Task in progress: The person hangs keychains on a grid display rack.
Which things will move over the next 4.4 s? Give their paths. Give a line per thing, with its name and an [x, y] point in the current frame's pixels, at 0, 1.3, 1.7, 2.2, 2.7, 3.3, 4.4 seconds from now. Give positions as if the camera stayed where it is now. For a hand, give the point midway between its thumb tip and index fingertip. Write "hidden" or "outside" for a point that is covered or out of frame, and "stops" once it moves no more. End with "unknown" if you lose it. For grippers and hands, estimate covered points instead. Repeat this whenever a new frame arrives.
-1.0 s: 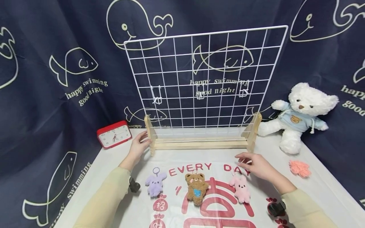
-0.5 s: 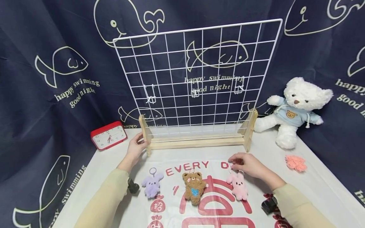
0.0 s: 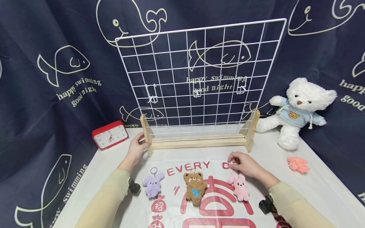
pink bunny keychain: [240, 187] [240, 186] [242, 184] [241, 179] [238, 169] [237, 158] [244, 128]
right hand: [233, 165] [237, 159] [240, 158] [242, 152] [242, 146] [244, 139] [254, 106]

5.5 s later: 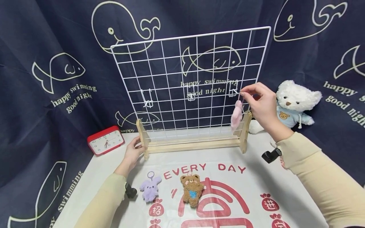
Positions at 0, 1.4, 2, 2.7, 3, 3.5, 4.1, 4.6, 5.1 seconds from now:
right hand: [247, 91] [243, 89] [246, 96] [235, 117] [223, 129] [205, 153] [195, 168] [193, 170] [193, 171]

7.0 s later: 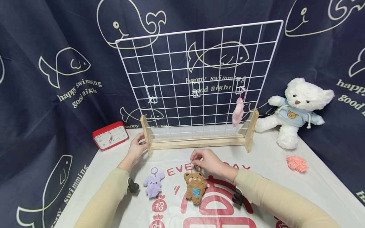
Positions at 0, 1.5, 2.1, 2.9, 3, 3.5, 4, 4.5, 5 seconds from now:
brown bear keychain: [196, 187] [198, 175] [196, 164] [195, 149] [195, 146] [195, 140] [196, 133] [198, 125] [198, 118]
right hand: [195, 162] [196, 153] [196, 146] [196, 131] [196, 129] [196, 120] [198, 111] [200, 102] [200, 94]

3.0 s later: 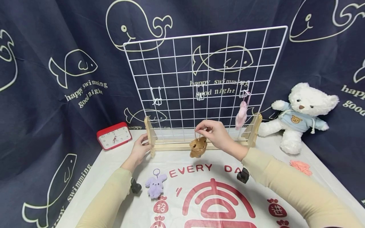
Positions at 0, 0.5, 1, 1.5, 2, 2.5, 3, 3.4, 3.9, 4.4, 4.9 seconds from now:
brown bear keychain: [198, 148] [198, 141] [199, 135] [202, 127] [202, 120] [203, 117] [200, 118] stops
right hand: [200, 131] [200, 122] [202, 113] [204, 104] [204, 96] [206, 94] [205, 94] [205, 94] [207, 93] [209, 105] [198, 126]

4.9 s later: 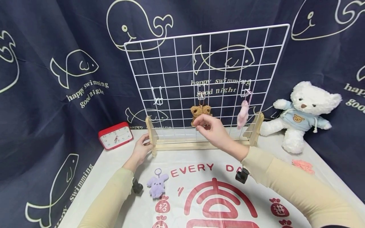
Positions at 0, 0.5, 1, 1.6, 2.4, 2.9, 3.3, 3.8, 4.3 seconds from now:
right hand: [199, 126] [185, 144] [172, 161] [164, 166] [159, 174] [160, 174] [161, 174] [162, 172] [166, 170]

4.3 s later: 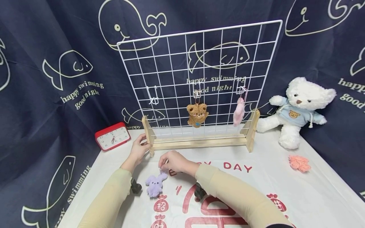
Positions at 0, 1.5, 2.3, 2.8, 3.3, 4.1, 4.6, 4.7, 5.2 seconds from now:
purple bunny keychain: [156, 185] [166, 161] [162, 150] [159, 139] [155, 129] [153, 120] [158, 118] stops
right hand: [164, 169] [164, 149] [161, 134] [158, 124] [152, 112] [151, 100] [156, 99] [156, 100] [159, 101]

